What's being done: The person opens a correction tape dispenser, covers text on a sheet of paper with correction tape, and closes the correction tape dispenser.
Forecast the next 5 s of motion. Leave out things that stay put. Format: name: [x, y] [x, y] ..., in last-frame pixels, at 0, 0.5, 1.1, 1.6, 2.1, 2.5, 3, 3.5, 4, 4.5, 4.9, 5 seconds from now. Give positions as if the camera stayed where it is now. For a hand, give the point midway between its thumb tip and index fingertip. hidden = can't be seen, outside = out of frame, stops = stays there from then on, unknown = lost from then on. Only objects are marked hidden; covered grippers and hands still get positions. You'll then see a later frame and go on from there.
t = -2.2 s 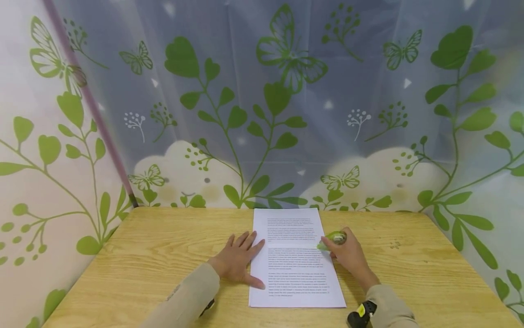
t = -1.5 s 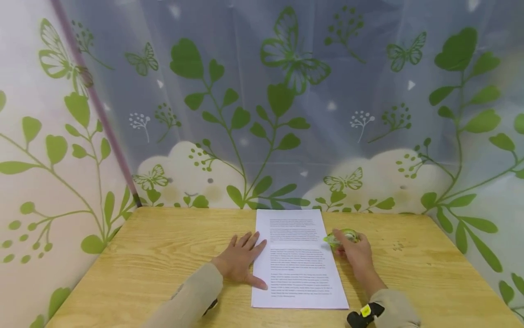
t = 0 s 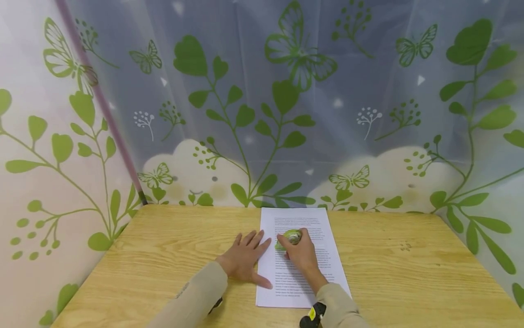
green correction tape dispenser: [290, 238] [289, 238] [289, 239] [291, 239] [295, 239] [298, 239] [300, 239] [304, 238] [306, 239] [311, 238] stops
right hand: [285, 230] [284, 231] [285, 232] [287, 232] [290, 232] [292, 232] [295, 233] [297, 233] [300, 233] [303, 234] stops

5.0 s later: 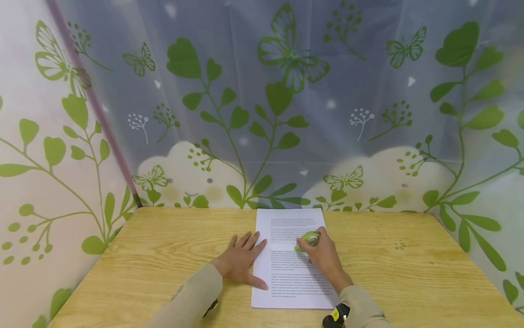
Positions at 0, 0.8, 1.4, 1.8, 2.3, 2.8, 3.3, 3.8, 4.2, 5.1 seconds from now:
green correction tape dispenser: [309, 240] [314, 240] [319, 240] [322, 240] [325, 240] [329, 241] [332, 240] [335, 240] [337, 239] [346, 239]
right hand: [302, 235] [308, 235] [311, 234] [314, 235] [318, 235] [321, 235] [323, 236] [327, 236] [329, 236] [341, 228]

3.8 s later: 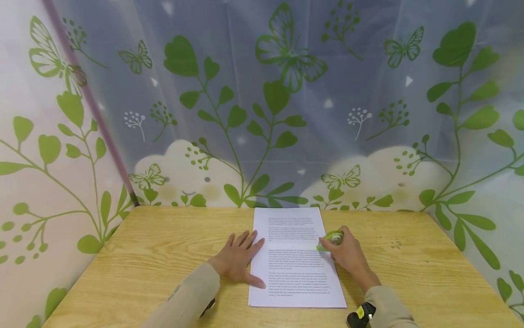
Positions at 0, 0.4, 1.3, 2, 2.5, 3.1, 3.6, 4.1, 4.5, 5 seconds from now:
green correction tape dispenser: [332, 239] [334, 238] [343, 238] [296, 236] [285, 239] [283, 239] [282, 239] [285, 240] [289, 240] [294, 240]
right hand: [324, 235] [326, 235] [338, 227] [290, 227] [280, 231] [278, 232] [278, 233] [281, 233] [284, 234] [288, 235]

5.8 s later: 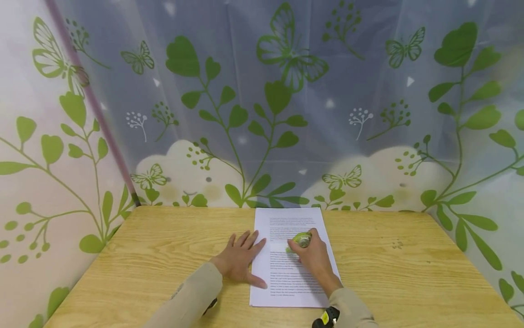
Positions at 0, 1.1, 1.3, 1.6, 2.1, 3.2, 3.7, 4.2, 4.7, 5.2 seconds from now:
green correction tape dispenser: [300, 241] [309, 240] [311, 241] [313, 241] [316, 241] [325, 242] [330, 241] [333, 241] stops
right hand: [295, 235] [302, 236] [304, 236] [306, 236] [309, 237] [317, 237] [321, 238] [324, 237] [327, 238] [329, 238]

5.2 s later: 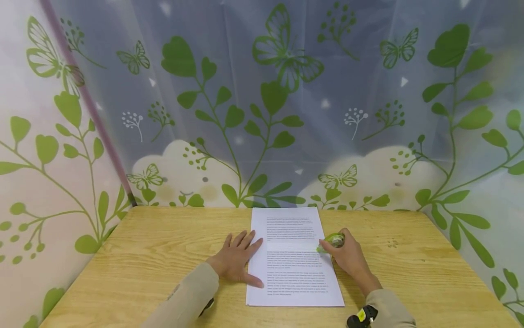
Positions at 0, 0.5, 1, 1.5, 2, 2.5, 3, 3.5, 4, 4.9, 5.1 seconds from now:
green correction tape dispenser: [333, 241] [345, 238] [337, 239] [333, 240] [334, 240] [336, 240] [336, 237] [293, 235] [285, 240] [282, 242] [281, 241]
right hand: [325, 237] [338, 229] [327, 233] [323, 234] [325, 235] [326, 236] [330, 226] [289, 227] [279, 232] stops

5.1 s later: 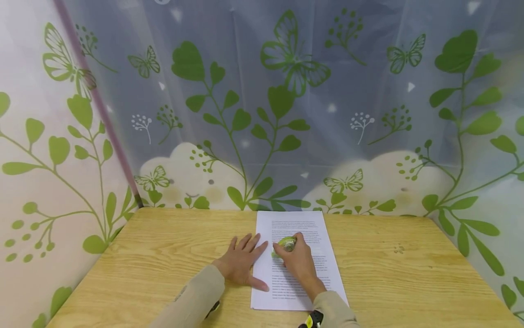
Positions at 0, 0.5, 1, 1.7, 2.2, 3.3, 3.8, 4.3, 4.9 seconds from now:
green correction tape dispenser: [286, 244] [287, 244] [290, 244] [294, 245] [298, 246] [306, 246] [311, 246] [315, 247] [319, 247]
right hand: [281, 238] [283, 238] [284, 238] [288, 238] [292, 239] [300, 241] [304, 241] [307, 243] [312, 242]

